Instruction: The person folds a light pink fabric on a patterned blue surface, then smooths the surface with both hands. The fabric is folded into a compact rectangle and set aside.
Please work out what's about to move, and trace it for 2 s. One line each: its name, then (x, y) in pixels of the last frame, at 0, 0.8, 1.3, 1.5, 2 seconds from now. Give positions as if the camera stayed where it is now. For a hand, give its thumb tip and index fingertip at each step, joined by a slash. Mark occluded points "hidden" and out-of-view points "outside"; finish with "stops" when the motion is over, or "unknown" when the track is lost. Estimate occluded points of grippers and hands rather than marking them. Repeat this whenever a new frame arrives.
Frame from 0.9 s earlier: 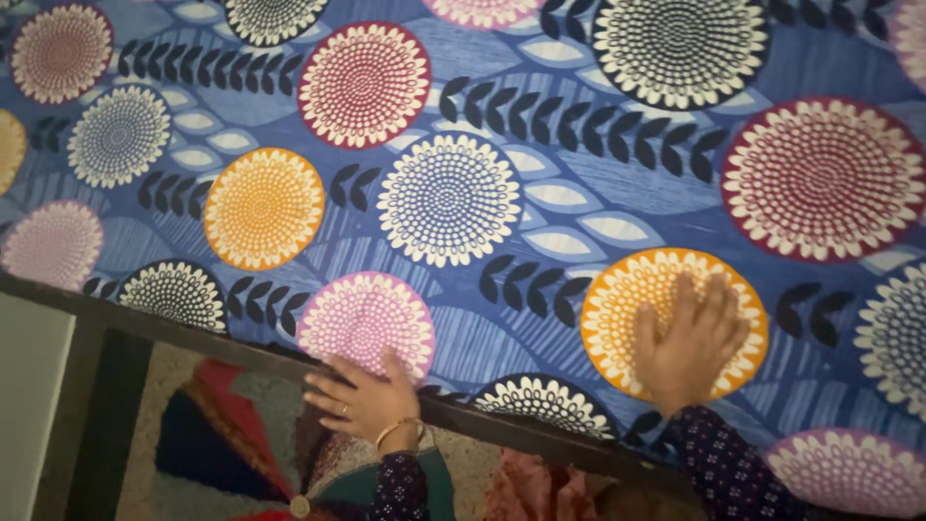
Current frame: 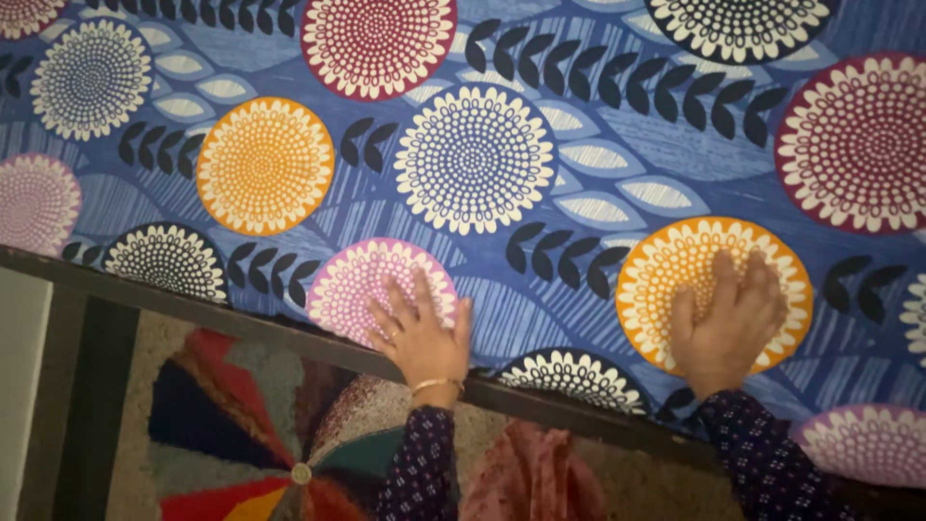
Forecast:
left hand: (468, 300)/(417, 267) (505, 404)/(498, 375) (458, 399)/(463, 374) (404, 390)/(415, 358) (419, 354)/(428, 350)
right hand: (685, 292)/(724, 258) (559, 442)/(566, 392) (485, 419)/(497, 387) (445, 420)/(450, 370) (429, 379)/(443, 371)

